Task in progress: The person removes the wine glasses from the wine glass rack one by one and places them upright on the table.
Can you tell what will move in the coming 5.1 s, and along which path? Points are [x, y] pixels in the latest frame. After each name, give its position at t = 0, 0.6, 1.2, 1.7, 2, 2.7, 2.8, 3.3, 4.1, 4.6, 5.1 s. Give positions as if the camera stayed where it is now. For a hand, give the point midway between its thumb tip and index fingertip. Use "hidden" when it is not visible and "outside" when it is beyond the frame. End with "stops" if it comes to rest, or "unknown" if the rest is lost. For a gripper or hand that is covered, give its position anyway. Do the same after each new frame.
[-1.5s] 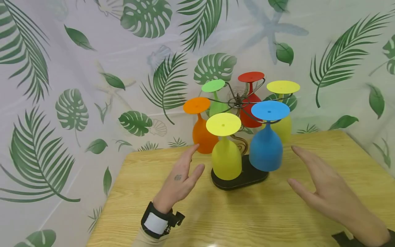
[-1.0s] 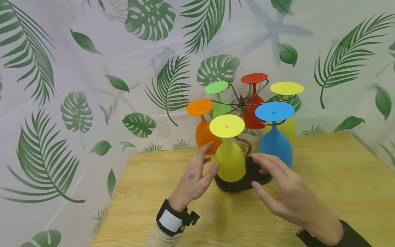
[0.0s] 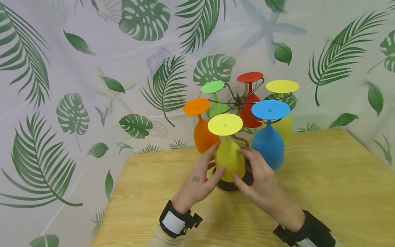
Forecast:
yellow plastic wine glass: [229, 153] [223, 151] [222, 147] [228, 145] [233, 147] [237, 156] [238, 158] [237, 170] [235, 195] [231, 202] [228, 205]
left hand: [226, 152] [221, 149] [221, 146] [227, 143] [231, 144] [234, 152] [234, 153] [232, 163] [227, 177] [226, 181] [222, 179]
right hand: [238, 160] [232, 159] [230, 155] [236, 152] [241, 153] [244, 162] [245, 164] [241, 173] [242, 181] [237, 190] [233, 191]

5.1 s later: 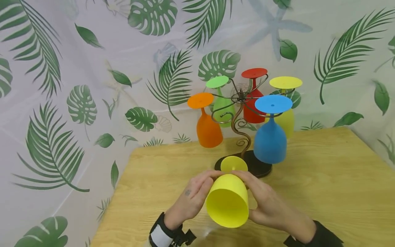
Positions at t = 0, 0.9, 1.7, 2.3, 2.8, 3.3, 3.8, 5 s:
yellow plastic wine glass: [229, 194] [218, 182] [216, 183] [220, 183] [218, 181] [217, 177] stops
left hand: [224, 172] [214, 163] [209, 163] [213, 164] [210, 162] [210, 164] [253, 162] [271, 151]
right hand: [234, 185] [227, 179] [223, 180] [226, 181] [223, 180] [241, 179] [290, 154] [281, 146]

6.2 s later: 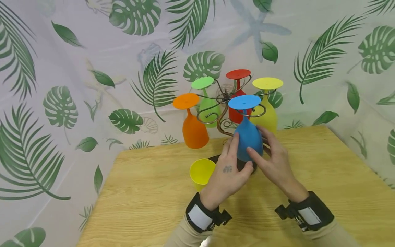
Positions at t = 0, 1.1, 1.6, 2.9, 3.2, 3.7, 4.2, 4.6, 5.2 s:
blue plastic wine glass: [248, 133] [263, 136] [261, 147] [253, 169] [252, 170] [254, 163] [248, 165] [239, 170] [228, 174]
left hand: [247, 145] [260, 149] [261, 154] [249, 155] [245, 155] [249, 154] [244, 156] [237, 160] [231, 165]
right hand: [255, 137] [269, 141] [271, 148] [256, 167] [255, 166] [254, 169] [253, 166] [243, 170] [232, 174]

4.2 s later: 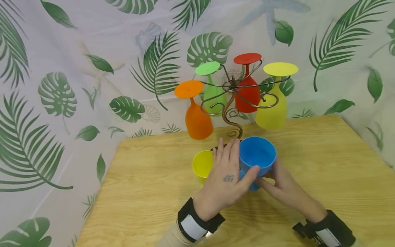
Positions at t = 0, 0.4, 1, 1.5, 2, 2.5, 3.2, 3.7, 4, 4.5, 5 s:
blue plastic wine glass: [256, 162] [245, 167] [234, 170] [223, 169] [219, 169] [218, 172] stops
yellow plastic wine glass: [273, 102] [273, 102] [273, 102] [273, 102] [273, 102] [273, 102] [273, 102] [283, 105] [278, 108] [267, 107] [268, 104]
left hand: [251, 150] [244, 154] [237, 158] [229, 157] [225, 156] [241, 154] [270, 117] [276, 113] [275, 117] [264, 117] [265, 112]
right hand: [259, 160] [249, 163] [236, 167] [228, 166] [224, 166] [249, 162] [280, 103] [282, 108] [279, 111] [269, 108] [271, 104]

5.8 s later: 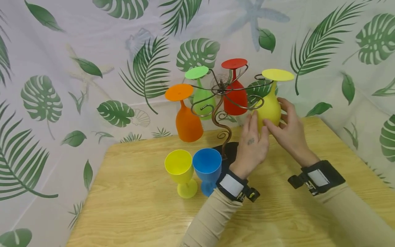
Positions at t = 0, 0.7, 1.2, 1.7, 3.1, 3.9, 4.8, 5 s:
yellow plastic wine glass: [270, 107] [272, 125] [269, 139] [270, 150] [266, 162] [261, 165] [253, 158] [251, 160]
left hand: [262, 118] [264, 137] [261, 149] [266, 154] [259, 157] [249, 156] [243, 149] [242, 149]
right hand: [271, 110] [275, 127] [273, 141] [280, 147] [272, 160] [263, 165] [251, 163] [249, 163]

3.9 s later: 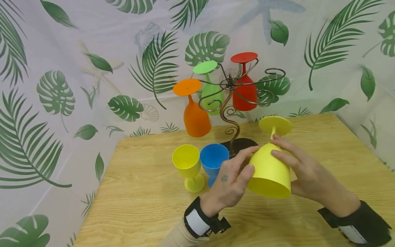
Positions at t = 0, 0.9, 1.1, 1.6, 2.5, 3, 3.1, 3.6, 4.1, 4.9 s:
yellow plastic wine glass: [270, 163] [262, 156] [260, 157] [255, 158] [248, 163] [247, 164] [247, 164] [247, 164] [247, 163] [242, 164]
left hand: [258, 153] [251, 147] [251, 146] [248, 149] [247, 152] [246, 153] [245, 154] [243, 155] [242, 153] [225, 142]
right hand: [272, 163] [259, 160] [257, 161] [254, 157] [249, 158] [246, 158] [246, 157] [246, 158] [245, 157] [260, 145]

